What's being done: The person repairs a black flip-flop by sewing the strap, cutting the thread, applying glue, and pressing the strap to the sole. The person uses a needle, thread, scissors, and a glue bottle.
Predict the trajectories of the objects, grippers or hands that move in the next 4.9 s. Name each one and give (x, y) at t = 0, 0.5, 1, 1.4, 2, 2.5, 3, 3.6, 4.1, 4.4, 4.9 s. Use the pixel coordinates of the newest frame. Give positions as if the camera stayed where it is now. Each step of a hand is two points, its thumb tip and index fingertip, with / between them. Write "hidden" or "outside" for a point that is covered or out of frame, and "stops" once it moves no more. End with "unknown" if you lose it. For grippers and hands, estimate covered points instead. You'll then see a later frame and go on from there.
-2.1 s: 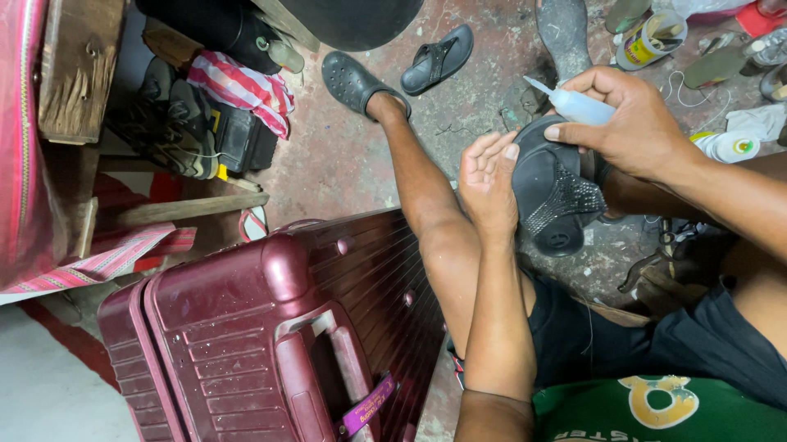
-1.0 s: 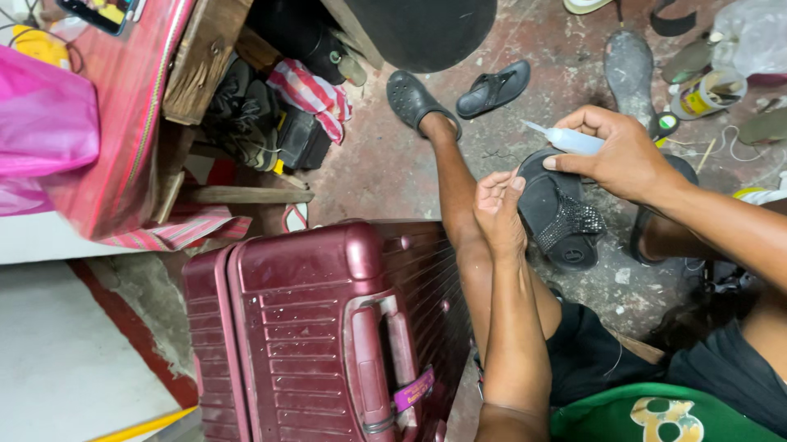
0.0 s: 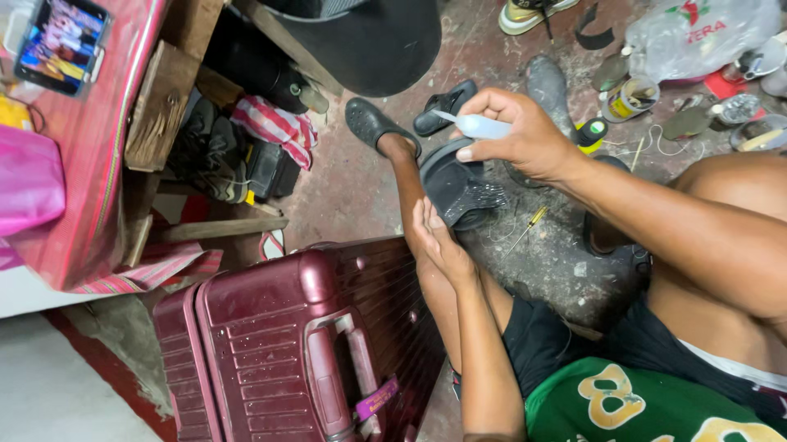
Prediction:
black flip-flop with studded strap: (460, 188) (453, 207) (488, 250) (449, 256) (454, 273) (455, 263) (465, 273) (455, 273) (457, 292) (452, 303) (456, 254)
small translucent glue bottle: (480, 126) (478, 174) (489, 139) (479, 170) (448, 208) (429, 206) (421, 191) (433, 239) (443, 210) (441, 236) (453, 213)
left hand: (434, 215)/(424, 196) (418, 194)/(439, 172) (433, 233)/(410, 193) (474, 270)/(425, 258) (453, 278)/(407, 248) (404, 281)/(426, 234) (387, 246)/(422, 233) (376, 257)/(410, 241) (366, 280)/(403, 262) (345, 285)/(387, 288) (367, 278)/(374, 237)
right hand: (465, 156)/(462, 125) (488, 213)/(452, 185) (474, 166)/(462, 157) (475, 193)/(461, 178) (446, 250)/(443, 228) (414, 233)/(422, 225) (405, 208)/(413, 204) (436, 262)/(422, 240) (434, 244)/(434, 225) (439, 280)/(431, 253) (447, 260)/(443, 229)

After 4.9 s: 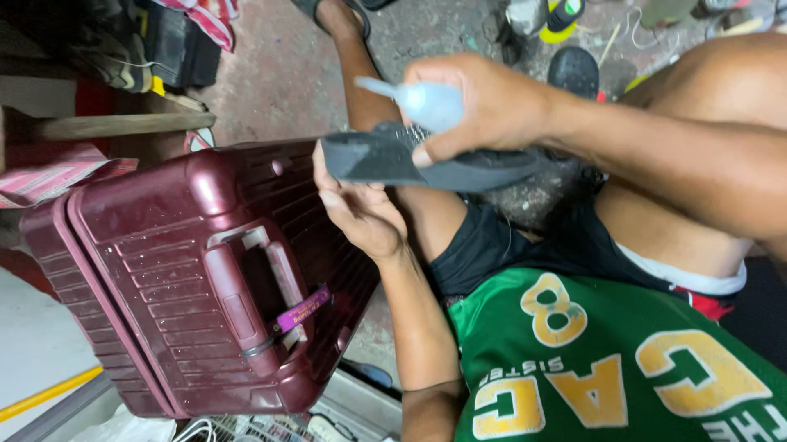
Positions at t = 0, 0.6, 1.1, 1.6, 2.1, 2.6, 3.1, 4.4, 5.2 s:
black flip-flop with studded strap: (430, 160) (424, 138) (434, 133) (441, 130) (432, 127) (445, 116) (460, 164) (460, 129) (482, 90)
small translucent glue bottle: (428, 104) (431, 66) (442, 61) (451, 57) (435, 53) (448, 35) (447, 70) outside (725, 46)
left hand: (324, 190)/(331, 140) (369, 166)/(324, 127) (357, 165)/(329, 128) (366, 162)/(335, 124) (434, 145)/(402, 105) (447, 144)/(402, 95) (444, 140)/(421, 80) (445, 150)/(486, 108) (479, 93)/(504, 74)
right hand: (420, 165)/(415, 127) (419, 132)/(416, 93) (430, 129)/(420, 86) (435, 124)/(424, 79) (415, 121)/(411, 81) (417, 104)/(417, 64) (423, 124)/(420, 85) outside (678, 84)/(690, 63)

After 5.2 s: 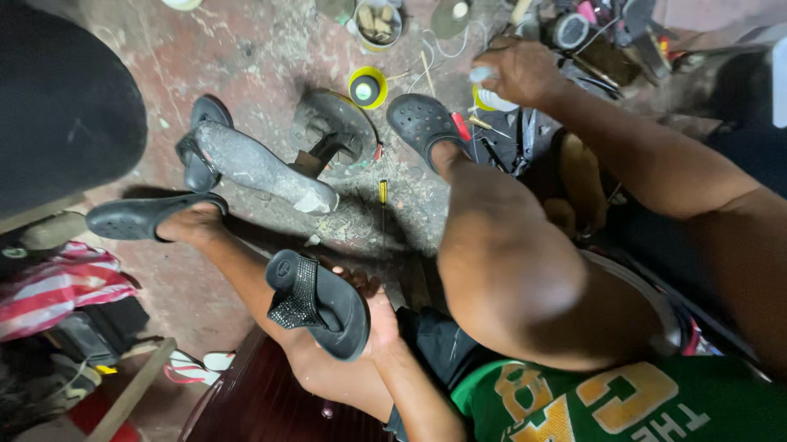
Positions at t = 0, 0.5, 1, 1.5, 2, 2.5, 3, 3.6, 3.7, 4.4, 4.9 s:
black flip-flop with studded strap: (317, 304) (318, 275) (315, 277) (317, 284) (308, 293) (303, 343) (338, 390) (347, 429) outside outside outside
small translucent glue bottle: (482, 75) (462, 76) (444, 76) stops
small piece of red sandpaper: hidden hidden hidden hidden (398, 162) hidden hidden (511, 182) (519, 188) (457, 440) outside
left hand: (316, 316)/(326, 261) (316, 293)/(329, 247) (315, 300)/(327, 251) (315, 303)/(331, 257) (312, 330)/(331, 263) (321, 337)/(332, 275) (343, 366)/(345, 313) (354, 389)/(348, 338) (378, 406)/(359, 350) outside/(427, 433) outside

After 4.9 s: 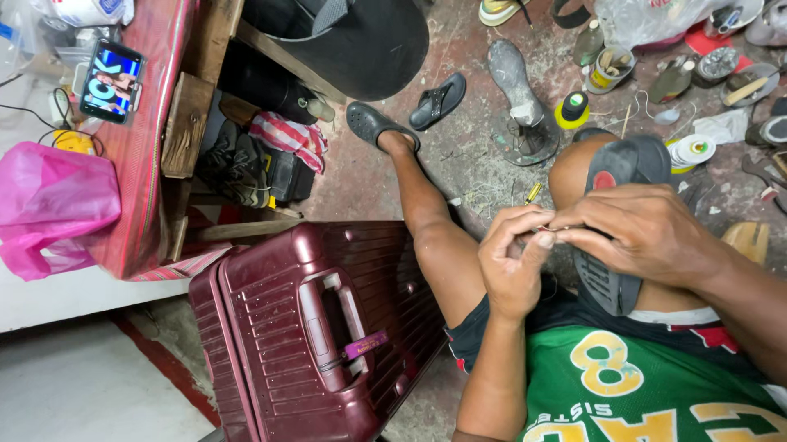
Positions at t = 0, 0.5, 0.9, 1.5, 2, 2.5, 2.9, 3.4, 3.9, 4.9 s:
black flip-flop with studded strap: (621, 221) (621, 221) (621, 221) (621, 221) (621, 221) (621, 221) (557, 200) (564, 200) (629, 211) (634, 196)
small piece of red sandpaper: (547, 230) (524, 231) (515, 234) (519, 229) (515, 218) (539, 186) (635, 193) (615, 172) (565, 181) (592, 220)
left hand: (548, 235)/(545, 219) (508, 226)/(511, 224) (490, 233)/(495, 235) (502, 231)/(499, 216) (509, 233)/(508, 223) (558, 242)/(543, 210) (536, 239)/(537, 210) (536, 232)/(564, 217) (594, 270)/(562, 232) (564, 213)/(556, 181)
right hand: (563, 239)/(562, 222) (541, 231)/(536, 212) (528, 226)/(527, 213) (533, 233)/(531, 221) (524, 224)/(523, 200) (539, 196)/(540, 180) (639, 197)/(645, 183) (629, 170)/(636, 160) (571, 179)/(571, 177) (585, 226)/(590, 214)

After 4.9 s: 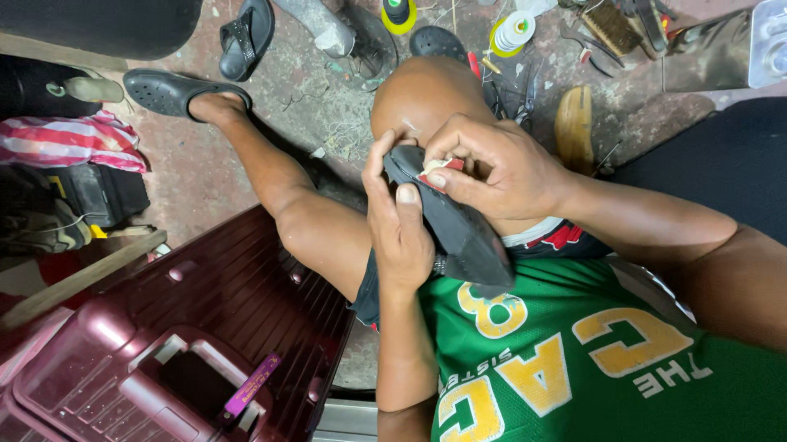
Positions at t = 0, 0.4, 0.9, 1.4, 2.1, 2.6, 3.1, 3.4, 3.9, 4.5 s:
black flip-flop with studded strap: (450, 223) (452, 222) (455, 226) (445, 217) (456, 217) (458, 221) (460, 219) (456, 219) (467, 223) (463, 222)
small piece of red sandpaper: (441, 171) (461, 186) (457, 176) (452, 166) (459, 178) (454, 168) (443, 144) (460, 181) (487, 191) (458, 182)
left hand: (406, 181)/(387, 134) (411, 182)/(388, 141) (404, 186)/(383, 147) (386, 185)/(377, 146) (409, 189)/(384, 143) (414, 183)/(388, 143) (414, 189)/(389, 147) (433, 204)/(389, 153) (448, 199)/(398, 150) (437, 205)/(391, 150)
right hand: (437, 180)/(437, 163) (440, 188)/(441, 173) (431, 171)/(430, 155) (458, 188)/(438, 160) (436, 188)/(443, 175) (433, 179)/(436, 169) (419, 156)/(419, 147) (455, 190)/(445, 176) (450, 194)/(446, 181) (447, 194)/(442, 179)

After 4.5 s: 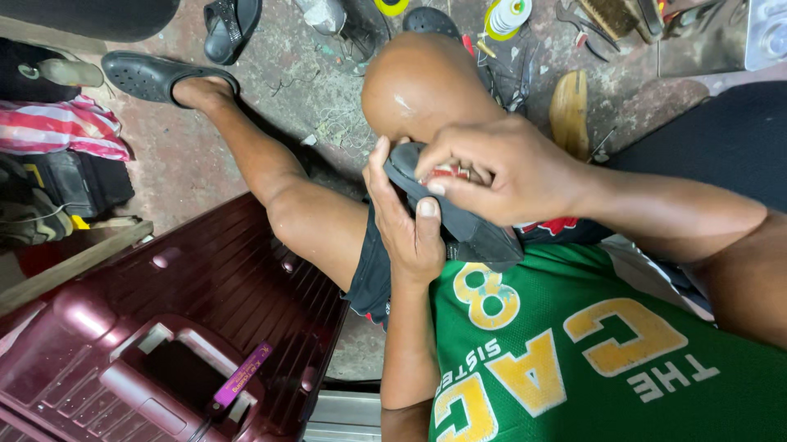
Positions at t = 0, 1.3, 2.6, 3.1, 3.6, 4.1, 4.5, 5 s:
black flip-flop with studded strap: (455, 214) (449, 208) (440, 228) (411, 191) (433, 179) (447, 181) (429, 185) (408, 199)
small piece of red sandpaper: (450, 173) (475, 173) (380, 150) (460, 184) (464, 149) (445, 118) (456, 150) (446, 197)
left hand: (429, 198)/(381, 141) (429, 201)/(377, 145) (470, 229)/(376, 176) (450, 203)/(370, 159) (462, 182)/(405, 130) (476, 182)/(413, 131) (452, 189)/(407, 195) (463, 234)/(426, 215)
right hand: (440, 186)/(434, 170) (466, 188)/(464, 176) (382, 171)/(374, 153) (446, 199)/(440, 180) (448, 160)/(442, 145) (433, 130)/(427, 120) (444, 166)/(435, 154) (437, 212)/(429, 200)

